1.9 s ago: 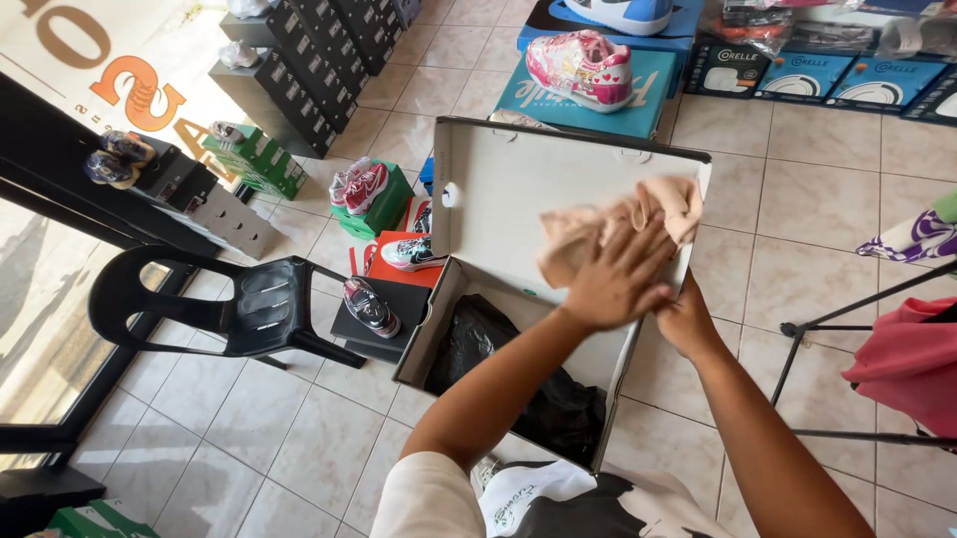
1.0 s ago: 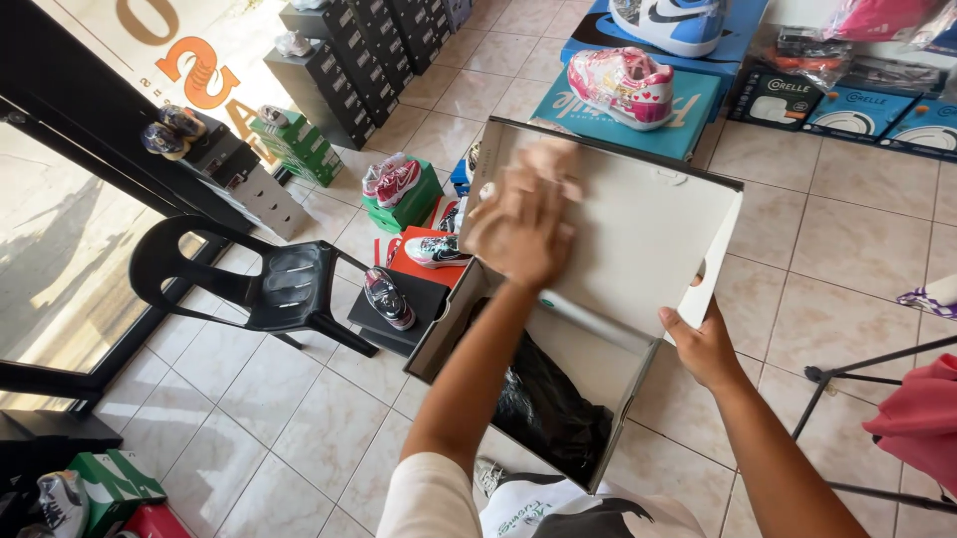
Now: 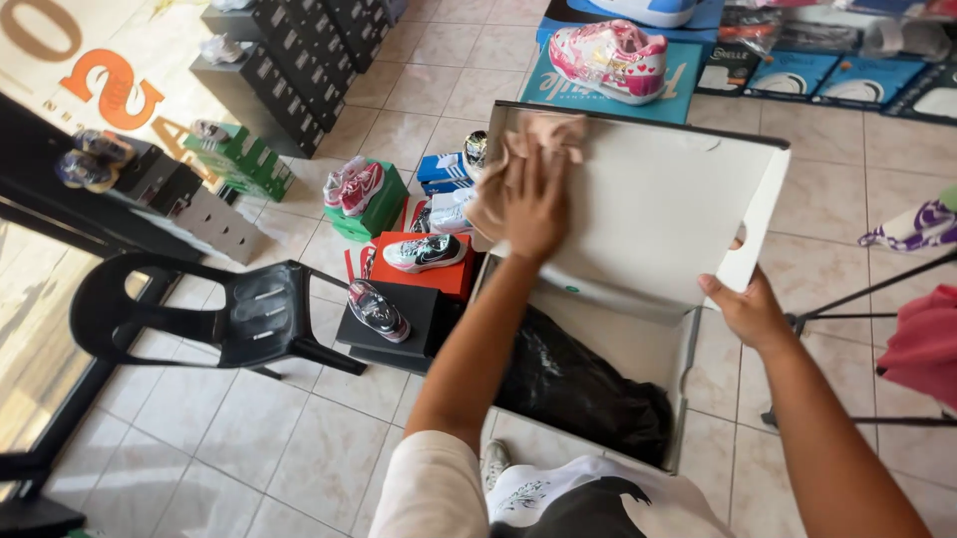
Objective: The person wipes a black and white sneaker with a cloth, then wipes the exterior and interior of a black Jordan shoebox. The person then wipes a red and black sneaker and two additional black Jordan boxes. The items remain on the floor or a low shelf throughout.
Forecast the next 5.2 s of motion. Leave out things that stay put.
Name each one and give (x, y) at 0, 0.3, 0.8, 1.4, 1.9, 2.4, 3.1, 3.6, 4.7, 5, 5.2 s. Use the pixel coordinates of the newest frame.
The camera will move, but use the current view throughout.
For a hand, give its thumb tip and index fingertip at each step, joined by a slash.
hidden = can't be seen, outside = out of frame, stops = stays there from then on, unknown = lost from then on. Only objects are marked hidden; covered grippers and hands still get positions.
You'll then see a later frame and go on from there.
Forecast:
beige cloth: (526, 157) (660, 230) (337, 392) (417, 346) (443, 181) (439, 249) (397, 344) (418, 334) (366, 357) (321, 385) (294, 415)
black Jordan shoebox with red logo: (606, 306) (604, 302) (566, 347) (524, 305) (515, 287) (515, 287) (515, 287) (521, 283) (492, 292) stops
black and white sneaker in plastic wrap: hidden hidden (488, 177) (488, 177) (499, 170) (514, 228) (478, 254) stops
left hand: (572, 186)/(572, 154) (641, 273)/(677, 255) (358, 330)/(365, 360) (423, 312)/(427, 292) (433, 132)/(438, 141) (436, 204)/(441, 199) (412, 305)/(423, 283) (423, 301)/(428, 274) (343, 354)/(354, 343) (295, 397)/(310, 381) (270, 426)/(286, 433)
right hand: (700, 283)/(714, 252) (708, 284)/(714, 263) (678, 384)/(694, 331) (589, 341)/(619, 310) (541, 235)/(589, 204) (546, 296)/(592, 253) (600, 328)/(637, 312) (590, 327)/(615, 303) (356, 404)/(365, 367) (319, 435)/(330, 411) (294, 460)/(306, 442)

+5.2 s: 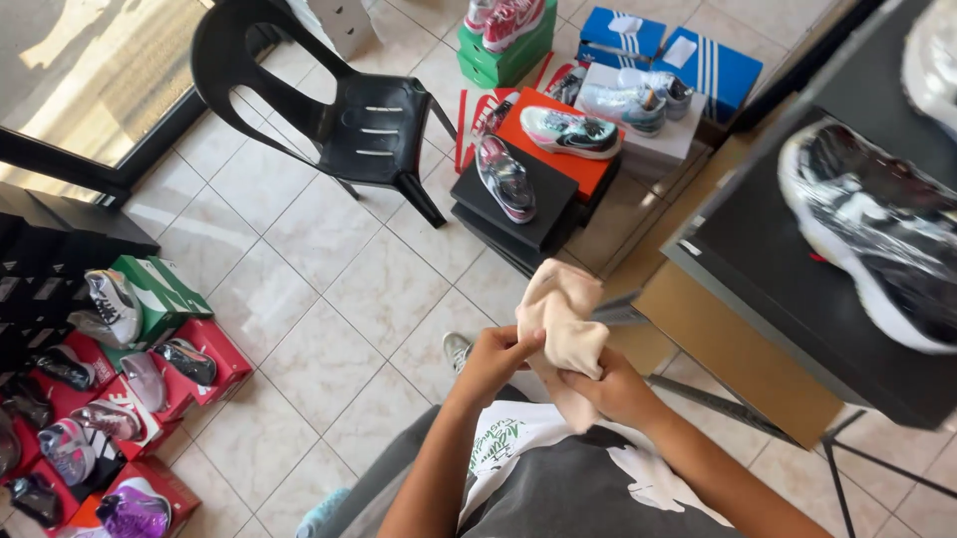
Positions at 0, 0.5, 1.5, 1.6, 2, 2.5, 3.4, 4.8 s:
beige cloth: (564, 326) (399, 201) (438, 45) (447, 46) (448, 79) (392, 101) (386, 209) (348, 134)
red and black sneaker in plastic wrap: (505, 179) (505, 179) (505, 179) (505, 179) (505, 179) (505, 179) (441, 213) (437, 185)
left hand: (549, 333)/(547, 341) (406, 215)/(403, 225) (411, 51)/(422, 32) (415, 51)/(429, 28) (407, 76)/(443, 63) (365, 94)/(394, 102) (414, 170)/(440, 159) (367, 120)/(396, 127)
right hand: (560, 376)/(561, 356) (463, 259)/(480, 217) (439, 64)/(472, 76) (447, 61)/(475, 73) (438, 105)/(453, 107) (368, 107)/(418, 131) (382, 220)/(393, 241) (341, 131)/(346, 137)

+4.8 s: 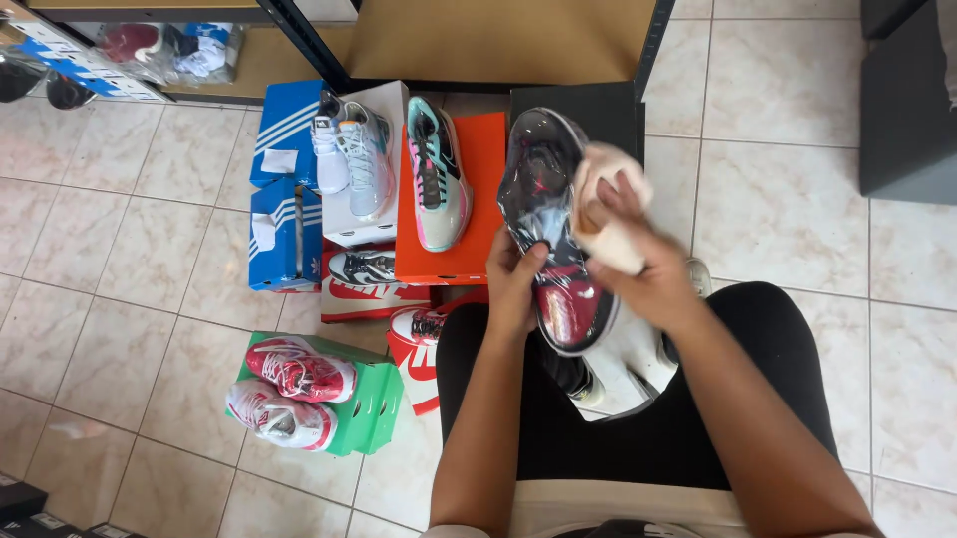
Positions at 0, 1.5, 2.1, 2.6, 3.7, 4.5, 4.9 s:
beige cloth: (610, 206) (534, 384) (458, 394) (583, 156) (515, 177) (506, 408) (653, 256)
red and black sneaker in plastic wrap: (553, 227) (472, 221) (486, 223) (546, 315) (507, 312) (446, 263) (543, 324)
left hand: (548, 246)/(529, 215) (485, 320)/(446, 265) (506, 375)/(495, 309) (514, 372)/(493, 287) (490, 380)/(452, 306) (475, 385)/(411, 321) (478, 399)/(468, 319)
right hand: (607, 250)/(625, 184) (532, 430)/(523, 367) (464, 439)/(405, 399) (612, 234)/(582, 147) (540, 247)/(511, 169) (501, 432)/(484, 395) (623, 315)/(592, 282)

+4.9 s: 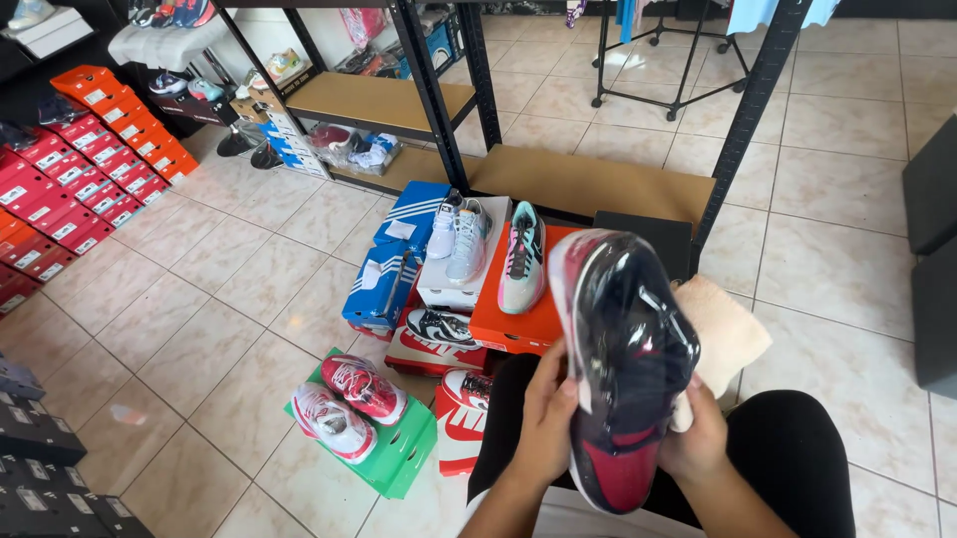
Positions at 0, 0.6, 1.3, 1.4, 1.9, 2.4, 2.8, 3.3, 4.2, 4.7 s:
beige cloth: (721, 336) (734, 332) (544, 425) (533, 456) (553, 478) (676, 373) (672, 383) (643, 301) (592, 393) (556, 398)
red and black sneaker in plastic wrap: (621, 366) (625, 401) (600, 322) (591, 336) (564, 348) (602, 362) (616, 379) (638, 388) (595, 340) (547, 310)
left hand: (570, 382)/(569, 331) (571, 407)/(599, 374) (550, 359)/(608, 365) (546, 356)/(603, 363) (539, 351)/(588, 366) (598, 392)/(537, 320) (604, 414)/(600, 377) (653, 431)/(606, 352) (579, 368)/(561, 344) (529, 336)/(523, 317)
right hand: (690, 382)/(665, 351) (675, 356)/(726, 315) (552, 465)/(527, 412) (554, 512)/(515, 476) (591, 531)/(540, 484) (644, 399)/(674, 359) (641, 436)/(655, 389) (652, 317)/(664, 298) (602, 429)/(589, 370) (572, 405)/(606, 335)

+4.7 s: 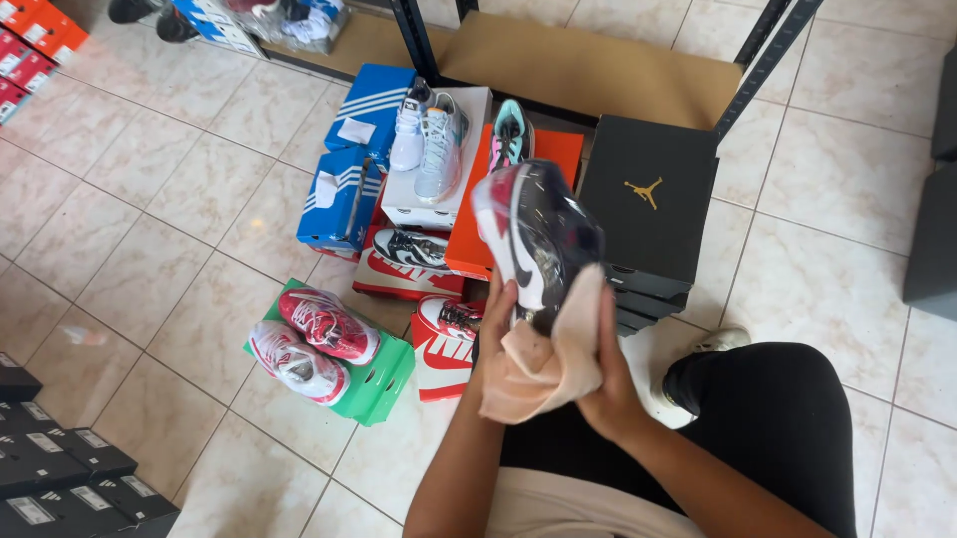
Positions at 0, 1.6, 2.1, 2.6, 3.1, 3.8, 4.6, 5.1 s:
beige cloth: (546, 359) (516, 217) (715, 166) (689, 227) (711, 214) (947, 367) outside (731, 239)
red and black sneaker in plastic wrap: (538, 247) (542, 202) (569, 184) stops
black Jordan shoebox with gold logo: (646, 194) (646, 194) (659, 193) (659, 204) (676, 194) (898, 318) (840, 349) (840, 349)
black Jordan shoebox with gold logo: (650, 290) (650, 290) (650, 290) (650, 290) (650, 290) (650, 290) (650, 290) (669, 238)
left hand: (517, 281)/(508, 252) (544, 216)/(524, 199) (618, 213)/(583, 194) (615, 225)/(586, 220) (624, 219)/(599, 210) (868, 298)/(832, 283) (893, 260)/(886, 242) (632, 253)/(596, 230)
right hand: (564, 367)/(610, 288) (520, 236)/(534, 205) (706, 194)/(731, 147) (692, 229)/(719, 229) (715, 216)/(719, 225) (945, 375)/(945, 380) outside (742, 231)/(738, 245)

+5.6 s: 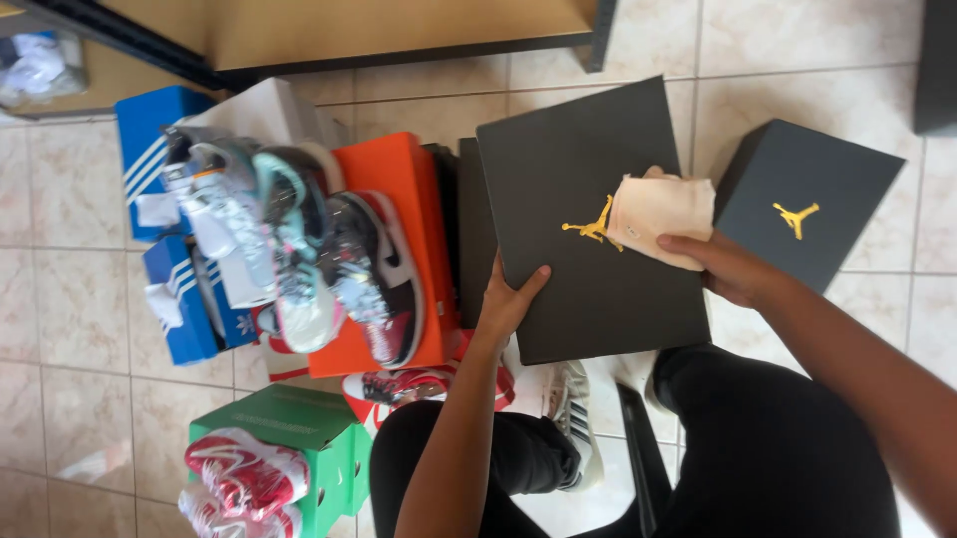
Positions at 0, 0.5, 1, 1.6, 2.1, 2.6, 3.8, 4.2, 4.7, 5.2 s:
beige cloth: (661, 218) (911, 233) outside (628, 223) (657, 203) outside (607, 152) (624, 153) (643, 155) (697, 493)
black Jordan shoebox with gold logo: (594, 224) (887, 189) (773, 146) stops
black Jordan shoebox with gold logo: (474, 224) (474, 224) (474, 224) (564, 249) (577, 216) (891, 180) (878, 219) stops
black Jordan shoebox with gold logo: (676, 200) (676, 200) (676, 200) (676, 200) (676, 200) (676, 200) (543, 194) (549, 178) (563, 179) outside
left hand: (558, 262)/(507, 245) (819, 207)/(742, 168) (705, 217)/(701, 185) (519, 259)/(489, 256) (537, 230)/(517, 230) (808, 182)/(761, 163) (533, 247)/(489, 228) (527, 213)/(502, 214) (527, 209)/(506, 214) outside/(399, 511)
right hand: (661, 242)/(671, 226) (901, 254)/(897, 233) outside (619, 235)/(628, 236) (657, 225)/(661, 221) outside (604, 174)/(625, 155) (614, 173)/(634, 179) (629, 186)/(652, 182) outside/(691, 471)

